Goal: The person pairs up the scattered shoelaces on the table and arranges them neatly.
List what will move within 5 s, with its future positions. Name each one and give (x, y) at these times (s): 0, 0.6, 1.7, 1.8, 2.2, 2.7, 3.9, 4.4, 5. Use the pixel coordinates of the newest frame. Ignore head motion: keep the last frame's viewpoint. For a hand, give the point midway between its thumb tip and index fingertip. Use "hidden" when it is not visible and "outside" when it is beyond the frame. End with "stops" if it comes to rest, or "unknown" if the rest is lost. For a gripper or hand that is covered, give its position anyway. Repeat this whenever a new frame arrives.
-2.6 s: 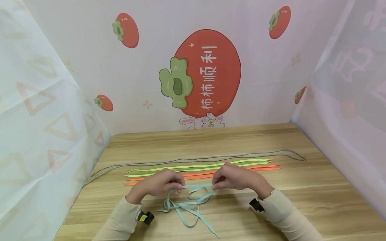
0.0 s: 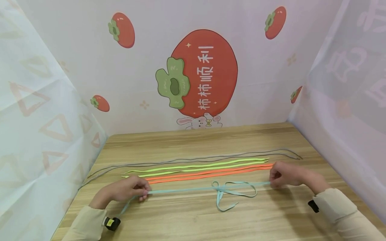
light blue shoelace: (203, 189) (204, 183) (201, 180) stops
light blue shoelace: (231, 194) (231, 194) (231, 194) (231, 194) (231, 194) (231, 194) (231, 194) (221, 200) (217, 207)
left hand: (143, 195) (138, 191) (122, 191) (123, 192) (123, 192) (125, 188) (177, 191) (192, 193) (202, 198)
right hand: (271, 188) (281, 178) (275, 174) (275, 174) (273, 175) (267, 173) (229, 195) (221, 197) (210, 202)

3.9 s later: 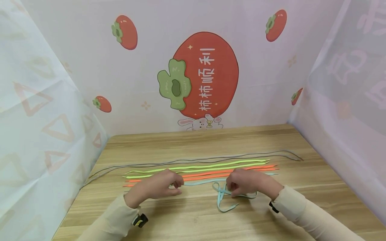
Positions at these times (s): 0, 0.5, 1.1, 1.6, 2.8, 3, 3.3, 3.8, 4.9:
light blue shoelace: (227, 195) (224, 197) (221, 203) (220, 204) (203, 202) (202, 201) (201, 201) (199, 201) (197, 197)
left hand: (178, 191) (193, 193) (202, 198) (203, 203) (178, 209) (173, 209) (167, 211) (156, 212) (144, 210)
right hand: (230, 196) (222, 198) (211, 202) (208, 202) (222, 202) (225, 201) (229, 200) (236, 199) (251, 191)

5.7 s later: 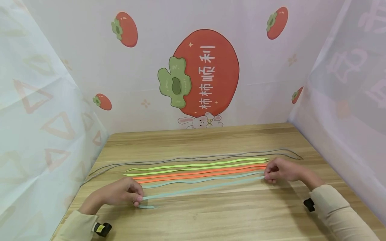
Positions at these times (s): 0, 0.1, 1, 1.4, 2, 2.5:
light blue shoelace: (197, 189) (198, 189) (201, 183) stops
left hand: (136, 203) (136, 202) (123, 196) (123, 195) (126, 195) (128, 195)
right hand: (265, 180) (266, 179) (274, 176) (276, 177) stops

